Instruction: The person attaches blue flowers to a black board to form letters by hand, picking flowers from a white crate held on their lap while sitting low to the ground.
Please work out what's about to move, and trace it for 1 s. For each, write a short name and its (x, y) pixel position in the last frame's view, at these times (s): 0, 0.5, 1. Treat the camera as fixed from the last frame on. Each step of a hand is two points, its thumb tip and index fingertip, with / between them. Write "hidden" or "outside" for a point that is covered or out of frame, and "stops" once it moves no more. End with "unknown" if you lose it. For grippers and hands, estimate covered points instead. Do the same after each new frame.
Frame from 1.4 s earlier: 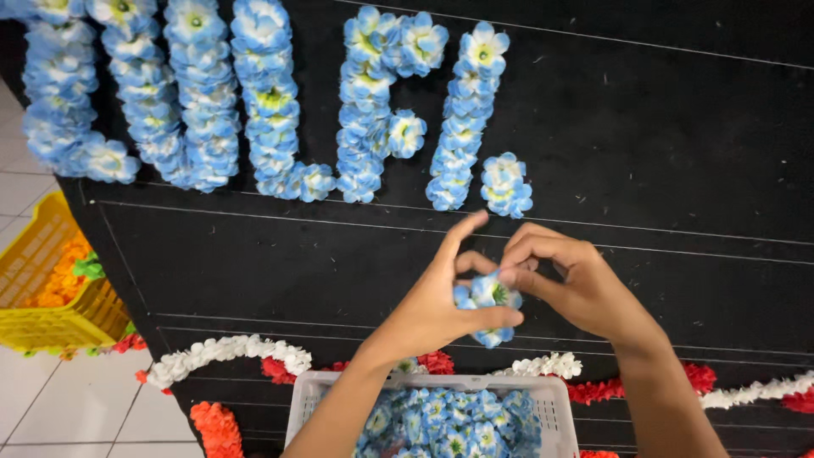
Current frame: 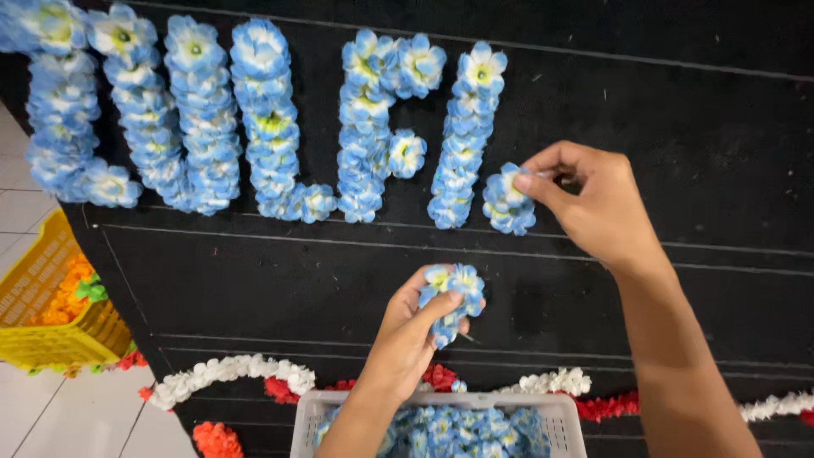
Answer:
bunch of blue flowers: (453, 300) (480, 281) (442, 274)
left hand: (464, 289)/(468, 275) (493, 279)/(490, 253) (461, 264)/(460, 253)
right hand: (514, 177)/(519, 177) (504, 179)/(522, 174) (527, 234)/(534, 216)

